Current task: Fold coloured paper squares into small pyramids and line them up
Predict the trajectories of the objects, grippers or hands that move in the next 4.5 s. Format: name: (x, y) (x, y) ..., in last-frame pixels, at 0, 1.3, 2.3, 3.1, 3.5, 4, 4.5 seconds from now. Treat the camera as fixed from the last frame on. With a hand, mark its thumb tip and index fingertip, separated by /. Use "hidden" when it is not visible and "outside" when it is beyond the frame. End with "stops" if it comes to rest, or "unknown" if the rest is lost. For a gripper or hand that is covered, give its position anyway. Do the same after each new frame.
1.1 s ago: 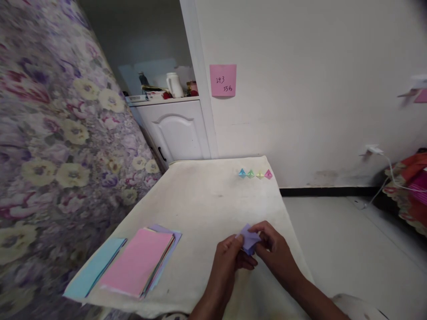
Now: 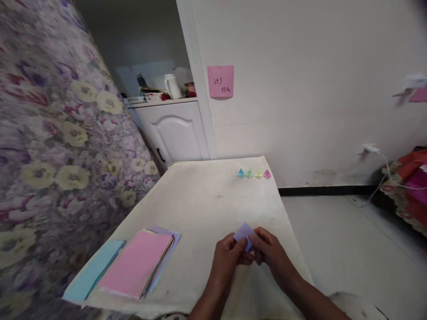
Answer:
left hand: (248, 238)/(249, 242) (243, 236)/(243, 243) (239, 236)/(239, 243) (237, 236)/(238, 241) (239, 236)/(240, 240) (247, 241)/(246, 247) (250, 242)/(248, 247)
right hand: (251, 236)/(251, 243) (249, 238)/(251, 242) (241, 249)/(245, 244) (240, 249)/(244, 244) (240, 247)/(244, 243) (248, 237)/(248, 242) (251, 232)/(254, 240)

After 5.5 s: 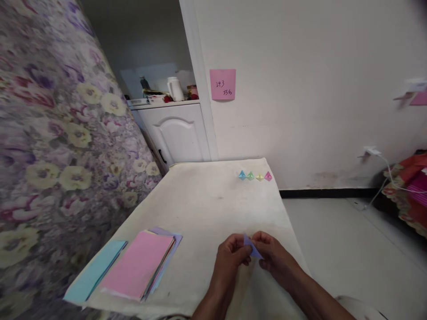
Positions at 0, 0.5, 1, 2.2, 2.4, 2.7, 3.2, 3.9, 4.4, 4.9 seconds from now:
purple folded paper: (251, 246) (245, 240) (246, 248) (243, 243) (244, 242) (246, 243) (248, 240) (248, 236) (247, 235) (250, 245)
left hand: (252, 247)/(249, 242) (248, 243)/(245, 246) (245, 238)/(247, 247) (247, 247)/(246, 250) (246, 245)/(245, 248) (248, 246)/(247, 246) (250, 244)/(251, 241) (246, 241)/(246, 238) (247, 241)/(244, 243) (253, 245)/(251, 254)
right hand: (251, 243)/(256, 246) (248, 244)/(252, 248) (248, 246)/(253, 251) (253, 245)/(254, 242) (255, 244)/(253, 244) (254, 243)/(253, 246) (252, 241)/(250, 245) (251, 240)/(250, 247) (250, 239)/(249, 232) (251, 238)/(255, 246)

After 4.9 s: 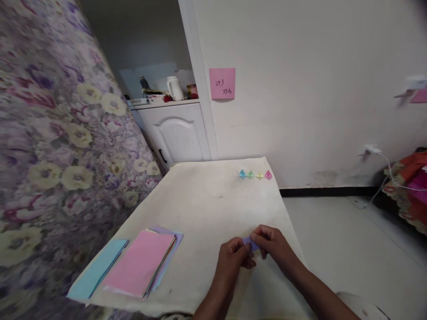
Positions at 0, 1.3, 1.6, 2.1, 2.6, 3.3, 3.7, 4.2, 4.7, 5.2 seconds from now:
purple folded paper: (250, 243) (246, 240) (247, 242) (247, 246) (248, 247) (248, 248) (246, 248) (248, 249) (242, 243) (241, 240)
left hand: (253, 243)/(251, 252) (251, 243)/(250, 247) (251, 245)/(251, 248) (249, 243)/(252, 247) (248, 243)/(252, 249) (248, 243)/(250, 251) (247, 243)/(248, 249) (249, 243)/(249, 251) (242, 242)/(246, 245) (239, 236)/(243, 243)
right hand: (251, 236)/(255, 243) (252, 239)/(251, 234) (251, 241)/(251, 241) (249, 240)/(251, 244) (252, 243)/(255, 252) (251, 243)/(252, 248) (252, 245)/(251, 254) (254, 245)/(252, 251) (250, 248)/(242, 250) (253, 241)/(248, 238)

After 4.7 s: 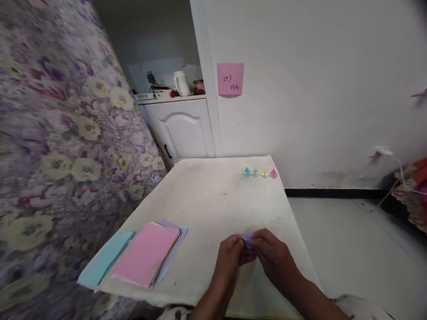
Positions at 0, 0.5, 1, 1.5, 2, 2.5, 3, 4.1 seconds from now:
purple folded paper: (248, 239) (246, 237) (249, 239) (249, 239) (249, 240) (255, 244) (255, 245) (250, 242)
left hand: (248, 239)/(251, 242) (244, 233)/(248, 240) (249, 235)/(251, 244) (254, 239)/(253, 243) (254, 241)/(251, 244) (257, 247)/(255, 249) (259, 248)/(255, 238) (252, 245)/(248, 245)
right hand: (256, 245)/(247, 246) (259, 238)/(253, 235) (253, 241)/(259, 245) (255, 237)/(258, 245) (254, 238)/(258, 243) (257, 236)/(261, 241) (257, 241)/(261, 244) (257, 243)/(258, 244)

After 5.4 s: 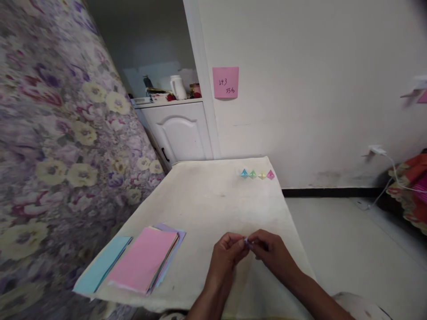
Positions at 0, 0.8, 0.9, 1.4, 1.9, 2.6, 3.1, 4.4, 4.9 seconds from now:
left hand: (245, 240)/(243, 242) (245, 244)/(243, 240) (245, 244)/(243, 240) (248, 242)/(244, 236) (247, 243)/(245, 235) (248, 242)/(247, 232) (248, 247)/(249, 234) (245, 244)/(245, 230) (245, 242)/(244, 233)
right hand: (250, 244)/(248, 245) (249, 246)/(248, 247) (249, 247)/(248, 248) (251, 243)/(250, 249) (250, 248)/(247, 247) (251, 247)/(250, 245) (252, 246)/(250, 243) (249, 243)/(247, 233) (252, 246)/(250, 246)

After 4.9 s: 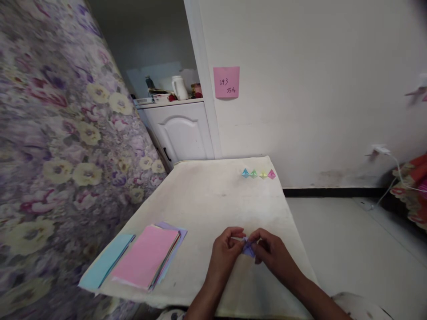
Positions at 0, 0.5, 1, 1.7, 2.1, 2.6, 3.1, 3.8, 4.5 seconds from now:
left hand: (245, 241)/(244, 232) (246, 239)/(248, 240) (242, 241)/(245, 238) (240, 249)/(245, 242) (241, 248)/(245, 244) (239, 252)/(247, 250) (241, 251)/(246, 251) (246, 253)/(251, 255) (243, 252)/(250, 254)
right hand: (252, 245)/(249, 245) (253, 242)/(252, 244) (256, 245)/(248, 240) (252, 248)/(248, 243) (252, 240)/(249, 240) (255, 245)/(249, 239) (259, 250)/(253, 247) (260, 249)/(255, 249) (251, 249)/(251, 254)

